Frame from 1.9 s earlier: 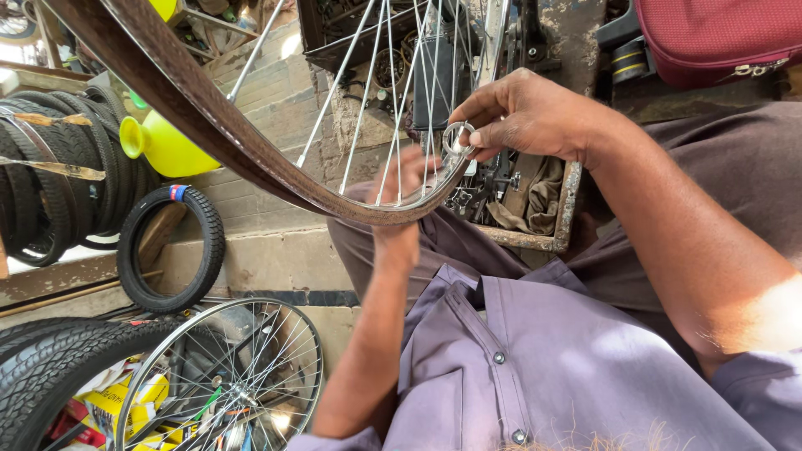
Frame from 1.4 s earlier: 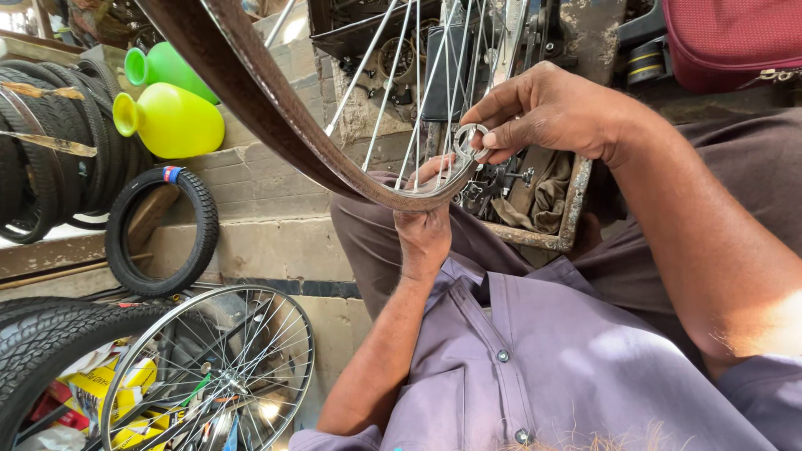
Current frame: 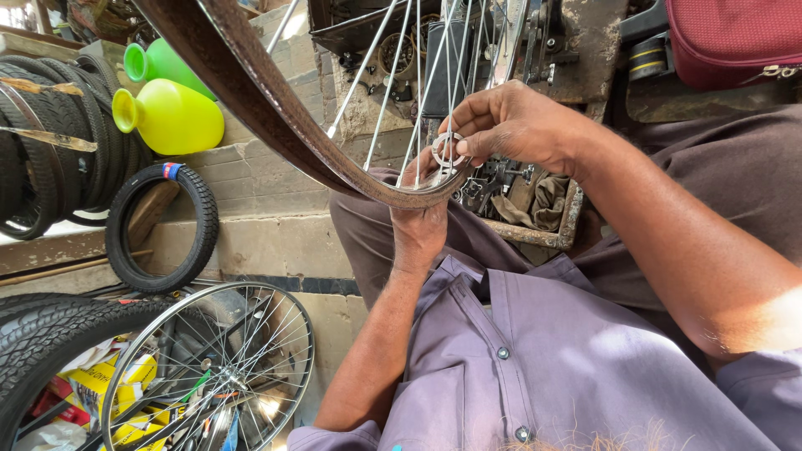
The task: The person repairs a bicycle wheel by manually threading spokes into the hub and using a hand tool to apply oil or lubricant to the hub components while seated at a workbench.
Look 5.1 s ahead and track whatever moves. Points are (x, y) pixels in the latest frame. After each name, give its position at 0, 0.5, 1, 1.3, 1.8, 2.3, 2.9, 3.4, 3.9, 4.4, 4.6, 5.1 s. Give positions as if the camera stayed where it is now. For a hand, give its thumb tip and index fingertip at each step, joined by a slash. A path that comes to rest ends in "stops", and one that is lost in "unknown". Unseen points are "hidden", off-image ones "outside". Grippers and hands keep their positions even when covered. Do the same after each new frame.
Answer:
rusty spoked bicycle wheel: (361, 94) (360, 92) (368, 55) (366, 52) (374, 61) (384, 69) (403, 60) (395, 65) (385, 66) (369, 67) (390, 69) (377, 68)
round metal spoke wrench: (449, 150) (459, 141) (466, 129) (450, 146) (450, 129) hidden hidden (454, 134) (451, 135) (448, 135) (458, 133) (472, 123)
left hand: (451, 179)/(432, 148) (451, 175)/(426, 138) (449, 176)/(430, 142) (449, 177)/(426, 142) (448, 176)/(444, 153) (445, 180)/(408, 143) (454, 175)/(422, 140) (449, 171)/(408, 131) (448, 172)/(403, 133) (447, 173)/(434, 145) (453, 175)/(442, 154) (454, 169)/(442, 143)
right hand: (458, 148)/(447, 131) (463, 135)/(447, 121) (471, 138)/(455, 118) (454, 154)/(441, 120) (437, 149)/(445, 132) (436, 151)/(443, 135) (443, 141)/(459, 125) (441, 135)/(455, 126) (426, 132)/(433, 95) (455, 138)/(450, 114) (472, 123)/(468, 113) (480, 116)/(467, 97)

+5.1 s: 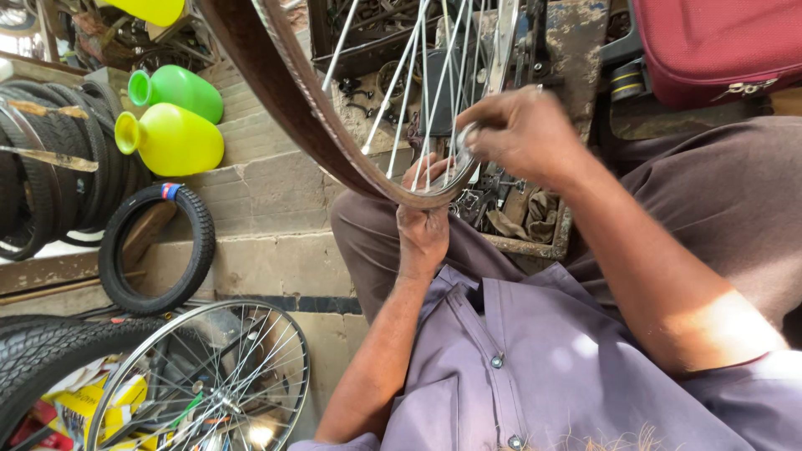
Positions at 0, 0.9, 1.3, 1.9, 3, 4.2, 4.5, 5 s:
rusty spoked bicycle wheel: (378, 90) (385, 95) (403, 92) outside outside outside outside outside
round metal spoke wrench: (467, 142) (450, 155) (447, 148) hidden (704, 53) hidden hidden hidden
oil bottle with orange label: hidden hidden hidden (309, 87) (327, 81) (746, 315) hidden outside
left hand: (450, 185)/(439, 160) (452, 181)/(435, 154) (450, 180)/(436, 152) (389, 133)/(378, 111) (361, 73)/(334, 80) (421, 285)/(423, 202) (471, 253)/(458, 193) (472, 239)/(470, 193)
right hand: (475, 135)/(462, 118) (444, 145)/(448, 159) (451, 136)/(439, 144) (457, 134)/(467, 119) (742, 13)/(673, 27) (789, 227)/outside outside outside

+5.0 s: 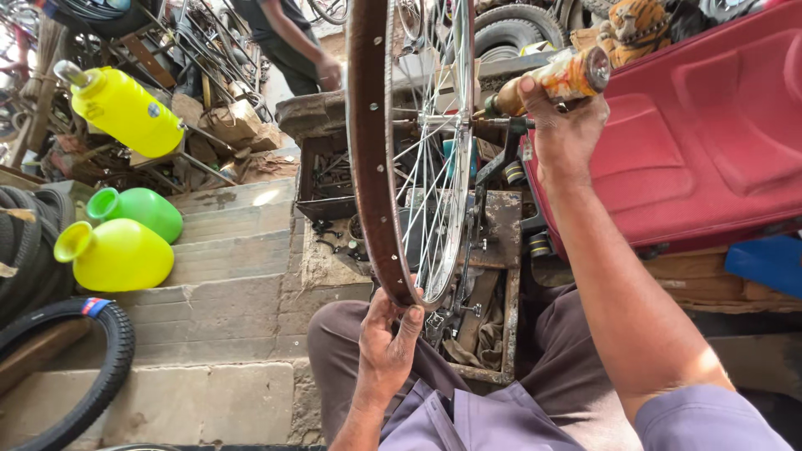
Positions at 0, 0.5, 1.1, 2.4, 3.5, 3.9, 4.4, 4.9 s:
rusty spoked bicycle wheel: (414, 138) (413, 141) (413, 148) (419, 148) (424, 126) (424, 126) (424, 126) (511, 103)
oil bottle with orange label: (554, 81) (556, 85) (545, 84) (537, 86) (600, 77) (323, 257) (281, 150) (346, 105)
left hand: (422, 314)/(418, 289) (424, 315)/(418, 287) (423, 315)/(422, 293) (419, 314)/(417, 290) (379, 311)/(373, 263) (347, 243)/(278, 216) (333, 135)/(301, 129) (394, 104)/(353, 99)
right hand: (523, 81)/(549, 67) (525, 80)/(543, 74) (516, 82)/(539, 73) (505, 86)/(539, 70) (591, 81)/(608, 76) (348, 250)/(382, 189) (568, 94)/(566, 110) (662, 192)/(692, 179)

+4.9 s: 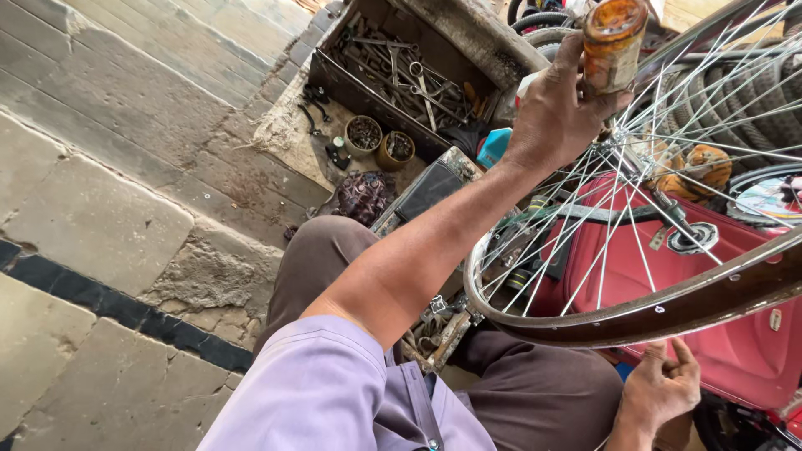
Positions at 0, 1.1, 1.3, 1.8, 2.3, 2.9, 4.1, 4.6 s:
rusty spoked bicycle wheel: (652, 188) (641, 188) (644, 188) (643, 184) (644, 187) (643, 178) (578, 191) (578, 191)
oil bottle with orange label: (612, 48) (644, 51) (652, 50) (650, 47) (648, 49) (631, 48) (263, 200) (266, 196)
left hand: (628, 97)/(595, 40) (640, 93)/(626, 29) (642, 99)/(629, 30) (640, 96)/(626, 27) (636, 92)/(625, 26) (630, 92)/(614, 31) (260, 221)/(249, 200) (269, 220)/(254, 194)

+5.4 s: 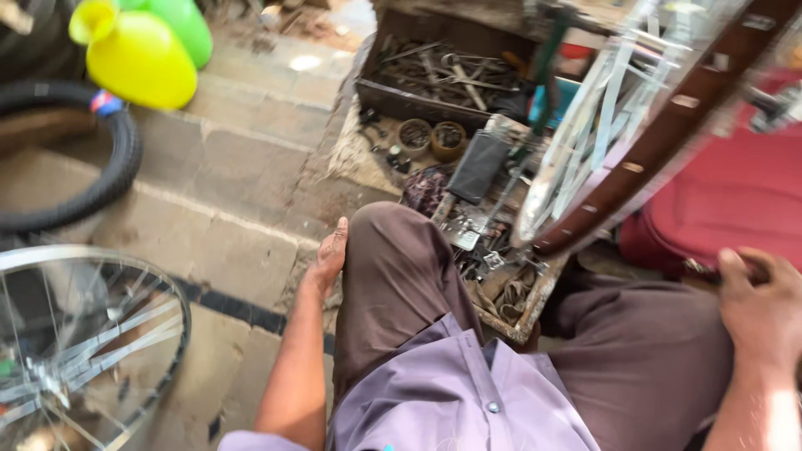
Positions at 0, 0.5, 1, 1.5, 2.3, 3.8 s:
rusty spoked bicycle wheel: (639, 119) (639, 119) (468, 95) (462, 85) (469, 90) (474, 88)
round metal spoke wrench: hidden hidden (592, 182) (560, 194) (542, 208) hidden
left hand: (341, 223)/(359, 234) (403, 227)/(381, 220) (515, 188)/(503, 175) (535, 181)/(541, 178) (534, 166)/(533, 162) (532, 182)/(522, 187)
right hand: (733, 270)/(743, 270) (619, 160)/(627, 157) (592, 160)/(586, 155) (563, 195)/(554, 176) (549, 209)/(539, 195) (517, 198)/(519, 202)

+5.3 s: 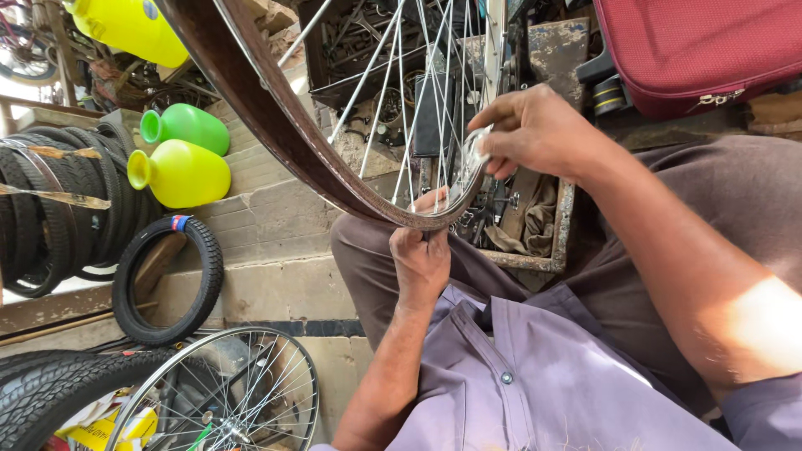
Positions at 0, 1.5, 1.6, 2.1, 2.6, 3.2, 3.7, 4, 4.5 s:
round metal spoke wrench: (477, 145) (445, 170) (444, 170) (460, 160) (446, 184) (447, 178) (451, 175) (443, 179) hidden
left hand: (447, 211)/(444, 197) (439, 203)/(429, 179) (438, 205)/(429, 181) (447, 208)/(435, 189) (442, 209)/(437, 187) (445, 208)/(433, 181) (446, 203)/(433, 177) (444, 204)/(429, 174) (432, 209)/(421, 182)
right hand: (483, 147)/(474, 131) (447, 176)/(457, 167) (450, 174)/(458, 160) (466, 157)/(456, 143) (457, 200)/(436, 171) (446, 192)/(464, 172) (451, 174)/(442, 157) (453, 180)/(443, 151) (413, 198)/(417, 182)

